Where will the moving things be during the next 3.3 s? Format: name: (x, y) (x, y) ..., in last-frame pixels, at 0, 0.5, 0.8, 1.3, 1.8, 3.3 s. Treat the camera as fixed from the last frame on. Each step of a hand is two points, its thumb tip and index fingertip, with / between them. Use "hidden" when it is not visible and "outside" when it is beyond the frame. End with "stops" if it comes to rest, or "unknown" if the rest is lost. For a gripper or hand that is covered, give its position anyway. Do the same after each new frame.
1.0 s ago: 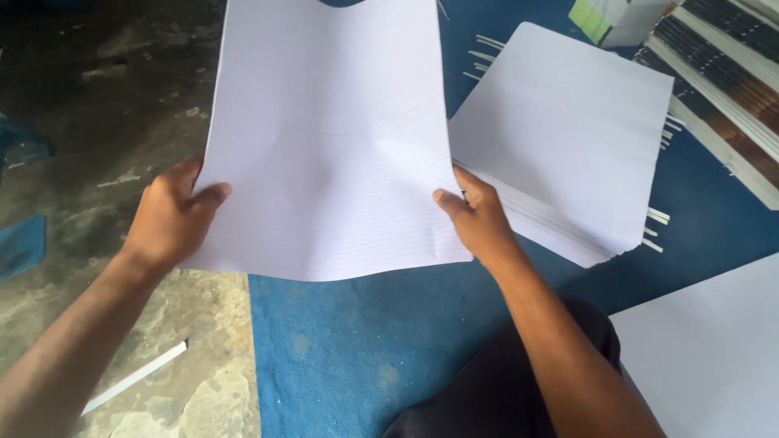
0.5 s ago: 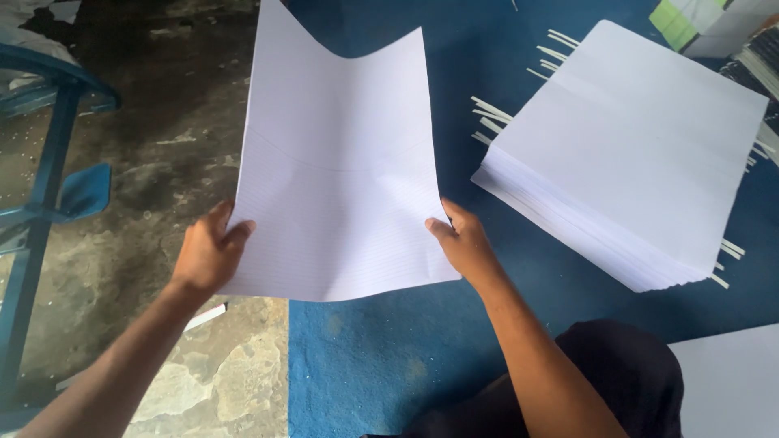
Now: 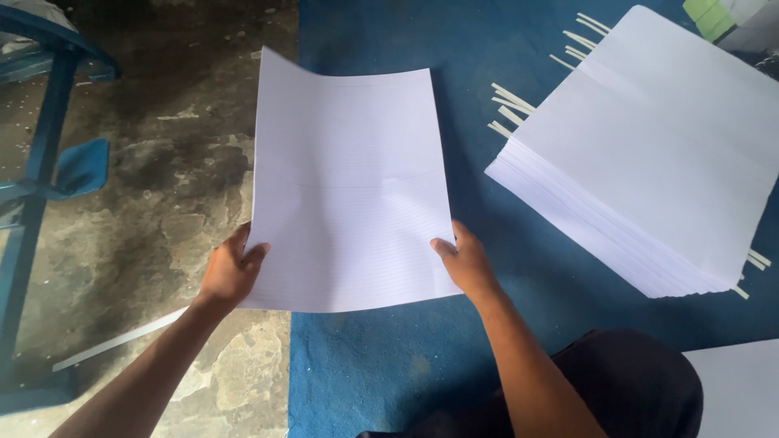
left hand: (265, 244)/(261, 221) (253, 254)/(245, 252) (247, 259)/(231, 270) (319, 207)/(304, 187) (505, 206)/(499, 178) outside
right hand: (434, 241)/(439, 224) (435, 262)/(453, 237) (439, 262)/(457, 246) (480, 225)/(495, 204) (677, 261)/(696, 234) outside

